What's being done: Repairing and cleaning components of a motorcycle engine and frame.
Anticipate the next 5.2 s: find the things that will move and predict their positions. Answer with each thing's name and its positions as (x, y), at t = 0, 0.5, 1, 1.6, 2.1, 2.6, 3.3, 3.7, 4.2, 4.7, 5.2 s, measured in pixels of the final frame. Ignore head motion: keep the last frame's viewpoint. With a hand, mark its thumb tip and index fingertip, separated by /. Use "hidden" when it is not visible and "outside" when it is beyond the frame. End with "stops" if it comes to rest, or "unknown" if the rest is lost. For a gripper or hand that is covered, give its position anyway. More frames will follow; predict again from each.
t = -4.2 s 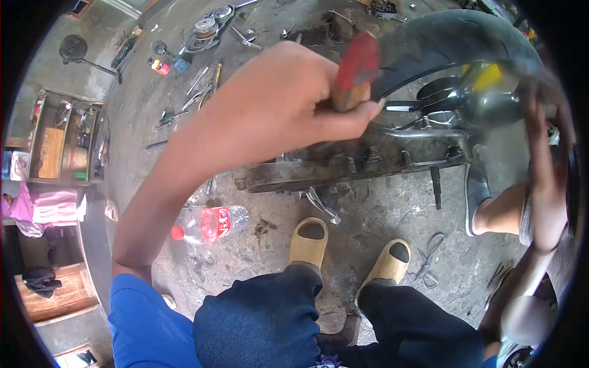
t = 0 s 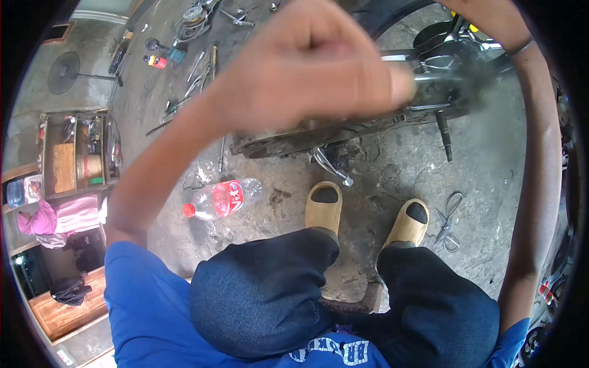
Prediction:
paintbrush with red-tipped wooden handle: (333, 53) (280, 64) (284, 34) (286, 33) (350, 47) (290, 64) (290, 57) (287, 26) (277, 36) (324, 33) (333, 36)
scooter engine casing with rear wheel: hidden (371, 94) (372, 90) (373, 83) (397, 101) (371, 86) (379, 85) (391, 91) (375, 88) (388, 92) (386, 98)
left hand: (369, 32)/(331, 77) (346, 21)/(319, 60) outside/(293, 14) outside/(288, 19) outside/(262, 16) outside/(279, 3) (340, 28)/(311, 44) (362, 62)/(320, 75) outside/(292, 28) (378, 58)/(330, 85) (380, 60)/(328, 92)

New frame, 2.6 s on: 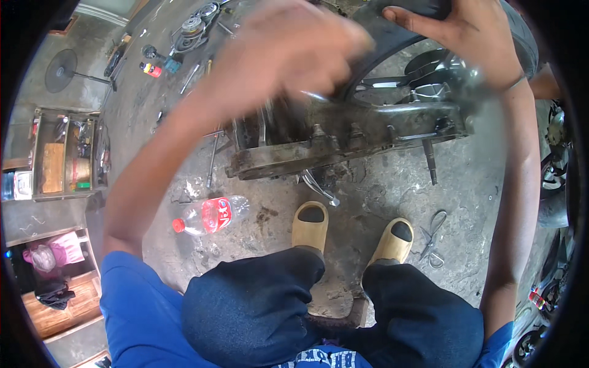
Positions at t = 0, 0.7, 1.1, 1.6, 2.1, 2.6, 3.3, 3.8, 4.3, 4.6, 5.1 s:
paintbrush with red-tipped wooden handle: (290, 103) (291, 99) (292, 70) (282, 81) (325, 75) (333, 80) (346, 96) (341, 61) (283, 92) (345, 80) (299, 67)
scooter engine casing with rear wheel: (364, 120) (371, 118) (382, 124) (367, 121) (379, 125) (377, 130) (409, 121) (369, 124) (367, 123) (372, 125) (367, 123)
left hand: (318, 36)/(284, 41) (340, 73)/(312, 87) (358, 110)/(319, 122) (360, 46)/(297, 74) (373, 103)/(326, 127) (374, 107)/(324, 135) (385, 90)/(313, 119) (394, 69)/(328, 104) outside/(294, 46) outside/(352, 20) outside/(332, 23)
right hand: (398, 9)/outside (400, 8)/outside (404, 11)/outside (408, 16)/outside (402, 16)/outside (408, 27)/(425, 13) (401, 11)/outside (404, 15)/outside (402, 16)/outside (407, 13)/outside (402, 15)/(423, 0)

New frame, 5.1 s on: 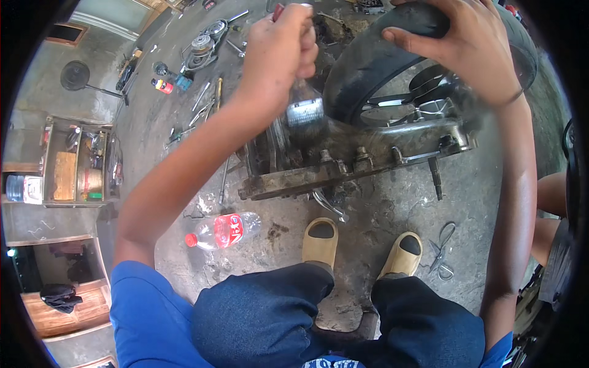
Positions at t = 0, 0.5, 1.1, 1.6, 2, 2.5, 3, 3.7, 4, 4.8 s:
paintbrush with red-tipped wooden handle: (300, 90) (323, 104) (311, 88) (351, 120) (369, 125) (370, 135) (364, 134) (379, 65) (378, 70) (438, 56)
scooter engine casing with rear wheel: (368, 140) (369, 138) (369, 139) (386, 151) (387, 156) (390, 156) (391, 158) (391, 159) (398, 152) (428, 143)
left hand: (336, 9)/(328, 47) (336, 9)/(331, 43) (326, 9)/(316, 44) (391, 38)/(376, 84) (412, 44)/(410, 88) (400, 38)/(374, 88) (401, 43)/(375, 93) (418, 60)/(399, 100) (420, 66)/(435, 99) (468, 59)/(448, 94)
right hand: (397, 30)/(416, 13) (396, 28)/(415, 7) (397, 30)/(415, 9) (421, 48)/(437, 28) (422, 57)/(438, 39) (433, 48)/(442, 50) (441, 32)/(444, 28) (440, 43)/(447, 49) (416, 26)/(436, 16) (412, 8)/(424, 19)

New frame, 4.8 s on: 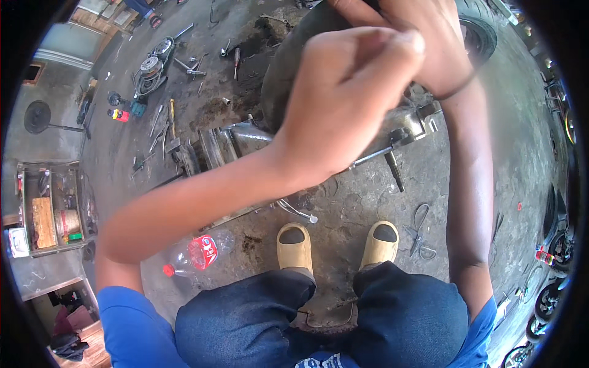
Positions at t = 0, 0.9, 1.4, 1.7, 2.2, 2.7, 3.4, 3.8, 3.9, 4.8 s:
paintbrush with red-tipped wooden handle: (370, 51) (211, 161) (295, 200) (290, 179) (262, 106) (253, 109) (275, 162) (256, 138) (246, 170) (287, 120)
scooter engine casing with rear wheel: (377, 140) (311, 156) (345, 142) (344, 144) (320, 156) (317, 155) (353, 157) (338, 170) (338, 172) (362, 163)
left hand: (408, 46)/(385, 92) (249, 89)/(217, 148) (331, 215)/(251, 229) (339, 184)/(260, 216) (317, 106)/(264, 172) (286, 88)/(258, 150) (305, 107)/(272, 182) (293, 104)/(266, 177) (288, 74)/(268, 151) (360, 125)/(347, 184)
right hand: outside/(360, 8) outside (366, 8)/outside (363, 11)/(362, 1) (359, 4)/outside (345, 11)/outside (369, 22)/(372, 10) (384, 31)/(386, 14) (405, 32)/(407, 13) unknown

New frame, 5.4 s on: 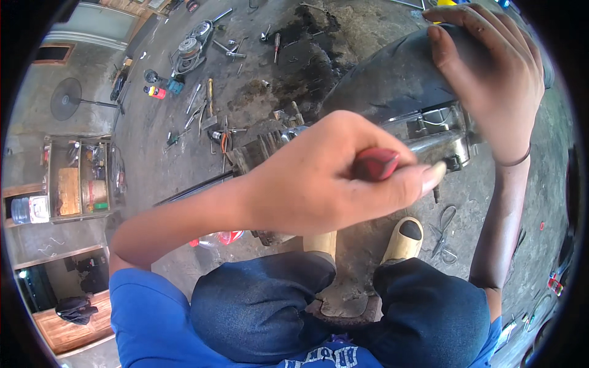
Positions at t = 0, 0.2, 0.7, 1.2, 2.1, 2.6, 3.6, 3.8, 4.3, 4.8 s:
paintbrush with red-tipped wooden handle: (374, 165) (352, 158) (282, 134) (241, 190) (275, 208) (275, 189) (274, 202) (258, 210) (272, 201) (275, 194)
scooter engine casing with rear wheel: (410, 147) (384, 112) (367, 165) (354, 164) (357, 164) stops
left hand: (414, 182)/(372, 220) (409, 154)/(371, 197) (309, 119)/(324, 163) (240, 193)/(247, 190) (226, 216)/(243, 187) (233, 199)/(247, 180) (242, 217)/(250, 197) (225, 223)/(234, 200) (243, 217)/(254, 196) (241, 213)/(255, 189)
right hand: (447, 40)/(460, 27) (447, 39)/(457, 27) (449, 33)/(449, 13) (454, 41)/(446, 25) (449, 40)/(439, 23) (458, 39)/(451, 21) (461, 37)/(455, 18) (460, 34)/(453, 16) (466, 32)/(457, 17) (466, 33)/(461, 17)

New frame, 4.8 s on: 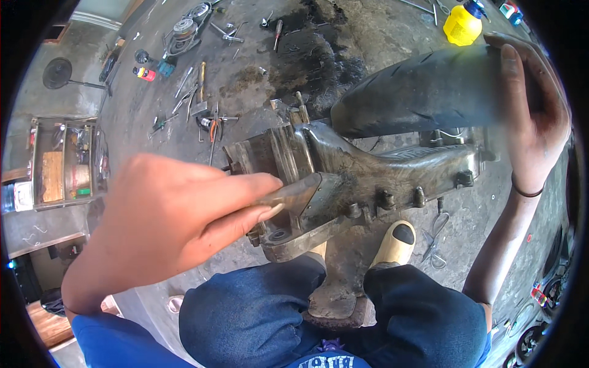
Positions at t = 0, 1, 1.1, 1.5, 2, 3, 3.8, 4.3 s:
paintbrush with red-tipped wooden handle: (283, 198) (280, 195) (268, 198) (274, 195) (251, 178) (300, 176) (272, 172) (263, 126)
scooter engine casing with rear wheel: (377, 167) (378, 166) (376, 166) (379, 166) (376, 166) (382, 169) (389, 168) (389, 168)
left hand: (242, 218)/(261, 191) (243, 215)/(263, 187) (243, 212)/(257, 185) (240, 198)/(260, 172) (227, 186)/(239, 169) (278, 187)/(295, 155) (239, 155)/(256, 133) (240, 154)/(257, 137)
right hand: (505, 55)/(501, 37) (503, 54)/(502, 41) (504, 52)/(503, 40) (503, 52)/(498, 38) (500, 50)/(498, 37) (499, 52)/(498, 47) (503, 59)/(505, 63) (504, 60)/(506, 64)

